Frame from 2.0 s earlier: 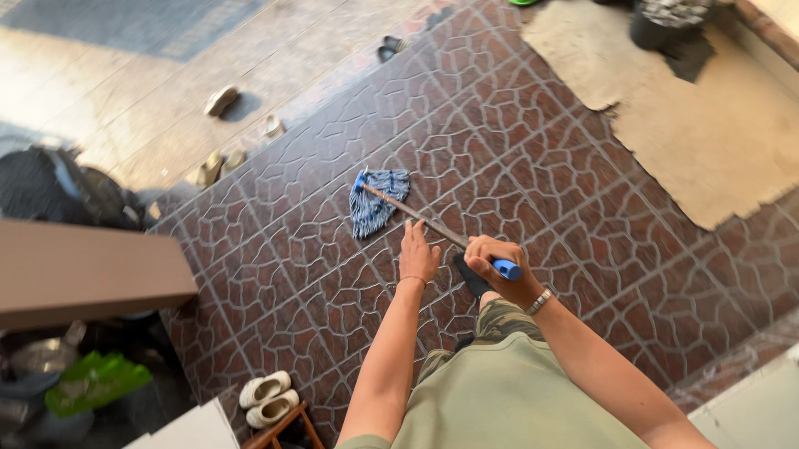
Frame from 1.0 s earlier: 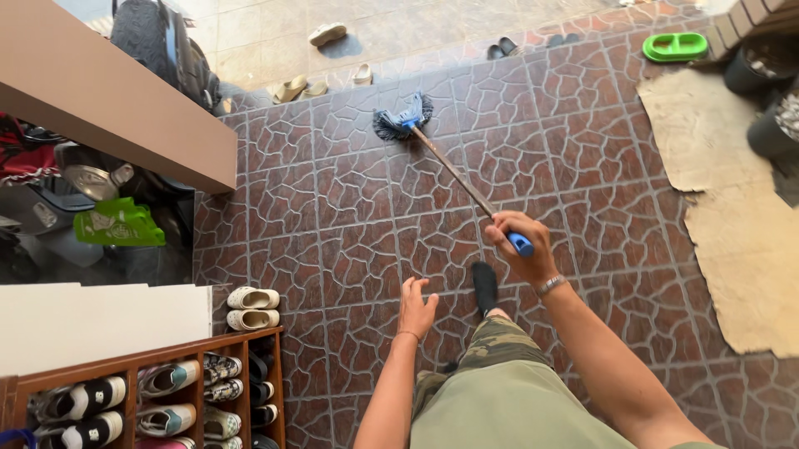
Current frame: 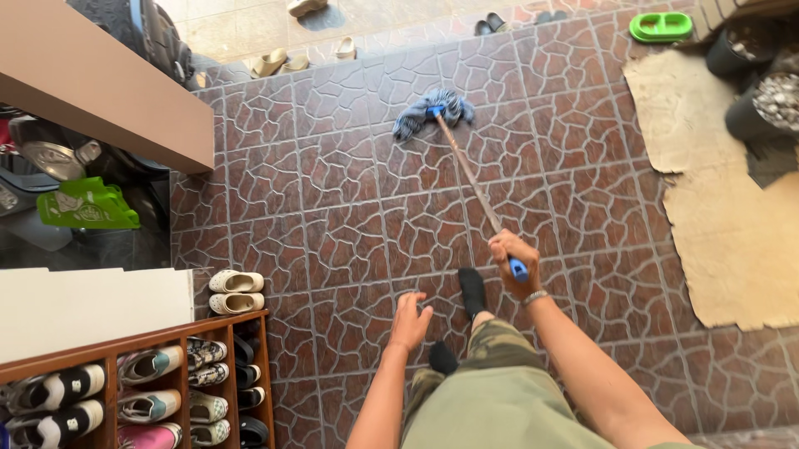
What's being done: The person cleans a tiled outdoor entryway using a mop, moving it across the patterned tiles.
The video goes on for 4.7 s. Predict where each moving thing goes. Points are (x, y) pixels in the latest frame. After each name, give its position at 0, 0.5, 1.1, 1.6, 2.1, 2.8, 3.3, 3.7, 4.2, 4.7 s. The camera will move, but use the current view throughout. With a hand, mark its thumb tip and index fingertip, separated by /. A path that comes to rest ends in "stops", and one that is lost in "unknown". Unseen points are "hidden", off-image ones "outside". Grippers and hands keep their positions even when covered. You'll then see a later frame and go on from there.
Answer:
blue string mop: (464, 166) (475, 92) (532, 239) (508, 189) (535, 75) (604, 106) (552, 35) (519, 14) (401, 66) (303, 89)
left hand: (429, 311)/(423, 298) (440, 290)/(433, 277) (463, 312)/(459, 299) (455, 319)/(451, 305) (453, 281)/(447, 270) (642, 168)/(620, 172) (578, 104)/(568, 107) (575, 47)/(570, 50) (460, 72)/(453, 76) (358, 96)/(357, 102)
right hand: (494, 246)/(495, 251) (490, 156)/(498, 163) (566, 281)/(563, 297) (522, 284)/(520, 292) (538, 145)/(546, 151) (756, 133)/(750, 172) (629, 52)/(636, 83) outside outside (379, 41)/(390, 43)

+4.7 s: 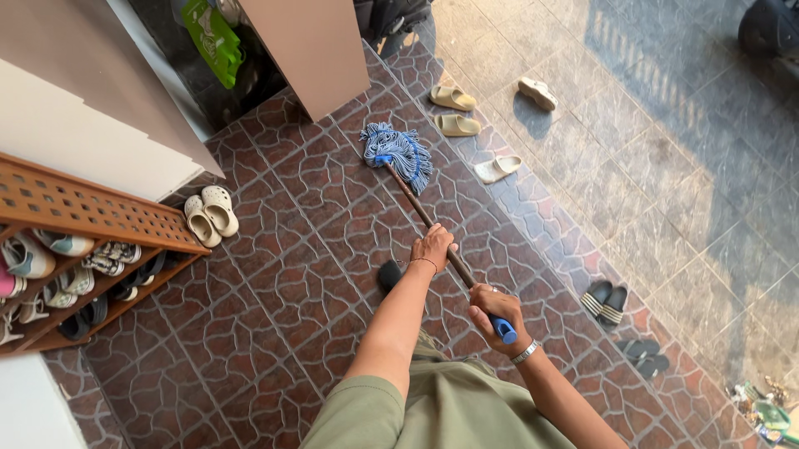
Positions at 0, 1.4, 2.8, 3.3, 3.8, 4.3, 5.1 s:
blue string mop: (417, 206) (322, 264) (299, 138) (133, 258) (206, 220) (347, 157) (139, 258)
left hand: (455, 245)/(449, 245) (386, 320)/(376, 318) (304, 204)/(303, 200) (154, 328)/(157, 316) (210, 276)/(211, 271) (329, 208)/(328, 201) (140, 323)/(144, 306)
right hand: (471, 307)/(479, 316) (312, 393)/(322, 414) (166, 188)/(165, 207) outside outside (200, 157)/(192, 170) outside

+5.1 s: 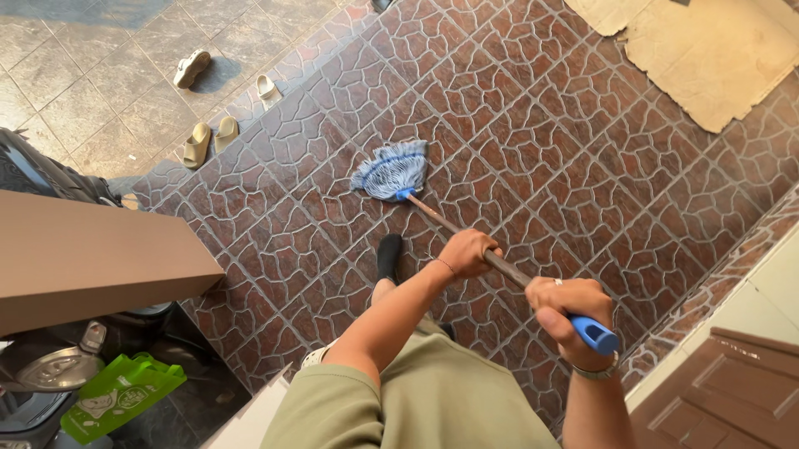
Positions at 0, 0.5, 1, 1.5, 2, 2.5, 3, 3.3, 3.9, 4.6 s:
blue string mop: (441, 220) (420, 210) (352, 71) (378, 60) (468, 99) (475, 57) outside outside outside outside
left hand: (500, 255)/(484, 262) (467, 253)/(457, 254) (398, 127)/(391, 131) (431, 120)/(422, 126) (529, 153)/(511, 161) (507, 126)/(500, 126) (463, 45)/(456, 53) (458, 35)/(452, 43) (547, 52)/(538, 61) (582, 59)/(572, 61)
right hand: (544, 313)/(563, 326) (501, 323)/(516, 327) (391, 136)/(404, 143) (429, 84)/(442, 104) (586, 78)/(601, 108) (578, 77)/(588, 94) (505, 9)/(517, 19) outside outside outside

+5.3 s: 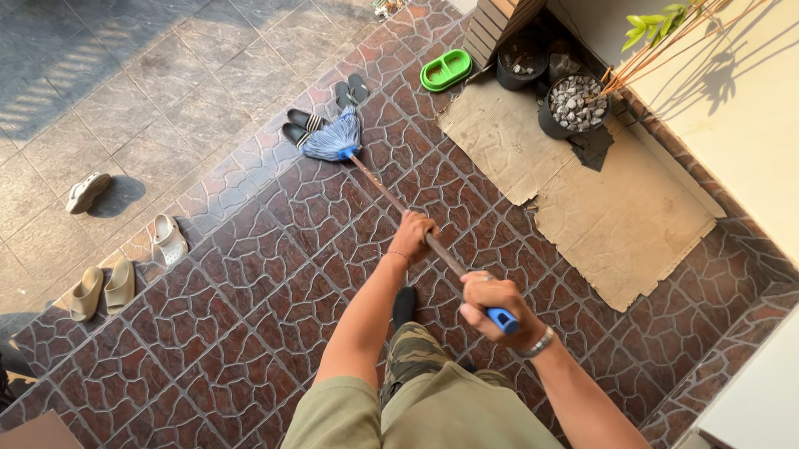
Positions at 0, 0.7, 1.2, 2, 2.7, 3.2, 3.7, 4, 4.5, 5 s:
blue string mop: (388, 196) (533, 181) (505, 135) (373, 282) (218, 417) outside outside outside outside outside
left hand: (435, 235)/(431, 236) (562, 212)/(563, 210) (530, 156)/(524, 163) (420, 232)/(418, 238) (309, 358)/(292, 367) (345, 392)/(344, 395) (297, 409)/(270, 437) (330, 423)/(331, 424) outside outside
right hand: (464, 306)/(482, 315) (722, 185)/(723, 203) (652, 152)/(657, 159) (499, 197)/(511, 202) (274, 357)/(285, 335) (106, 414)/(119, 396) (254, 447)/(258, 412) outside outside outside

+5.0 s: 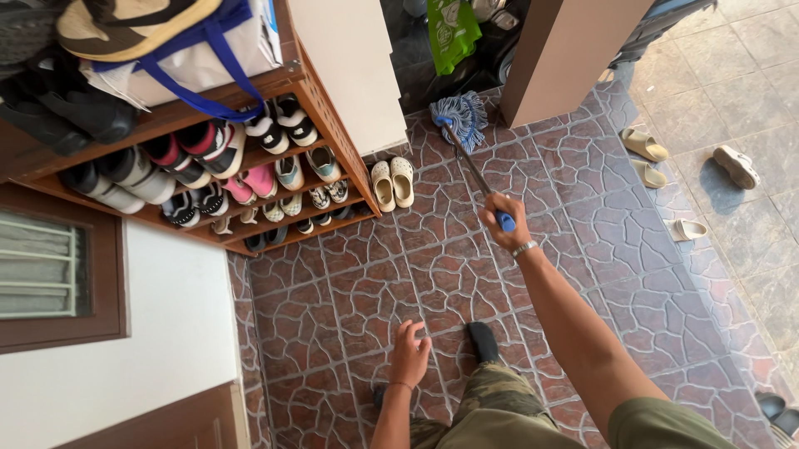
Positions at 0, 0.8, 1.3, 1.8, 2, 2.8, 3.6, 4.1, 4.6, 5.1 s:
blue string mop: (474, 171) (426, 266) (458, 177) (419, 215) (378, 249) (436, 228) (565, 164) (601, 93) (574, 96) (431, 193)
left hand: (426, 338)/(421, 325) (411, 335)/(417, 323) (348, 305)/(351, 300) (365, 290)/(376, 274) (362, 302)/(377, 269) (437, 273)/(433, 267) (526, 221)/(524, 217) (543, 150)/(545, 145) (522, 172)/(523, 164) (380, 255)/(387, 254)
right hand: (483, 211)/(496, 215) (403, 345)/(416, 354) (442, 221)/(449, 230) (393, 273)/(400, 285) (350, 299)/(352, 311) (361, 268)/(367, 289) (484, 201)/(491, 218) (502, 95)/(509, 107) (471, 65)/(471, 86) (306, 142)/(291, 174)

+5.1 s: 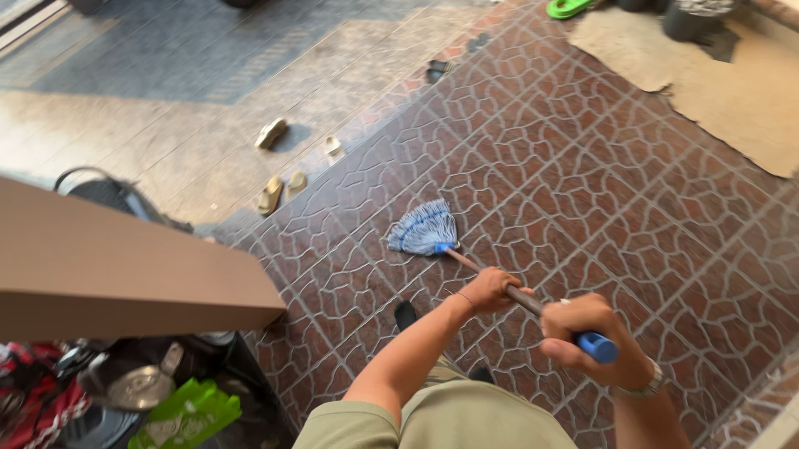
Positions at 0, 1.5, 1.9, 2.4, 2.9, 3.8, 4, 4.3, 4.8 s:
blue string mop: (467, 262) (422, 141) (525, 155) (741, 289) outside outside outside outside outside
left hand: (527, 297)/(519, 296) (461, 193)/(445, 195) (555, 232)/(531, 232) (678, 372)/(671, 365) (723, 349)/(720, 348) outside outside outside outside
right hand: (544, 346)/(578, 349) (471, 195)/(468, 198) (581, 208)/(570, 219) outside outside outside outside outside outside

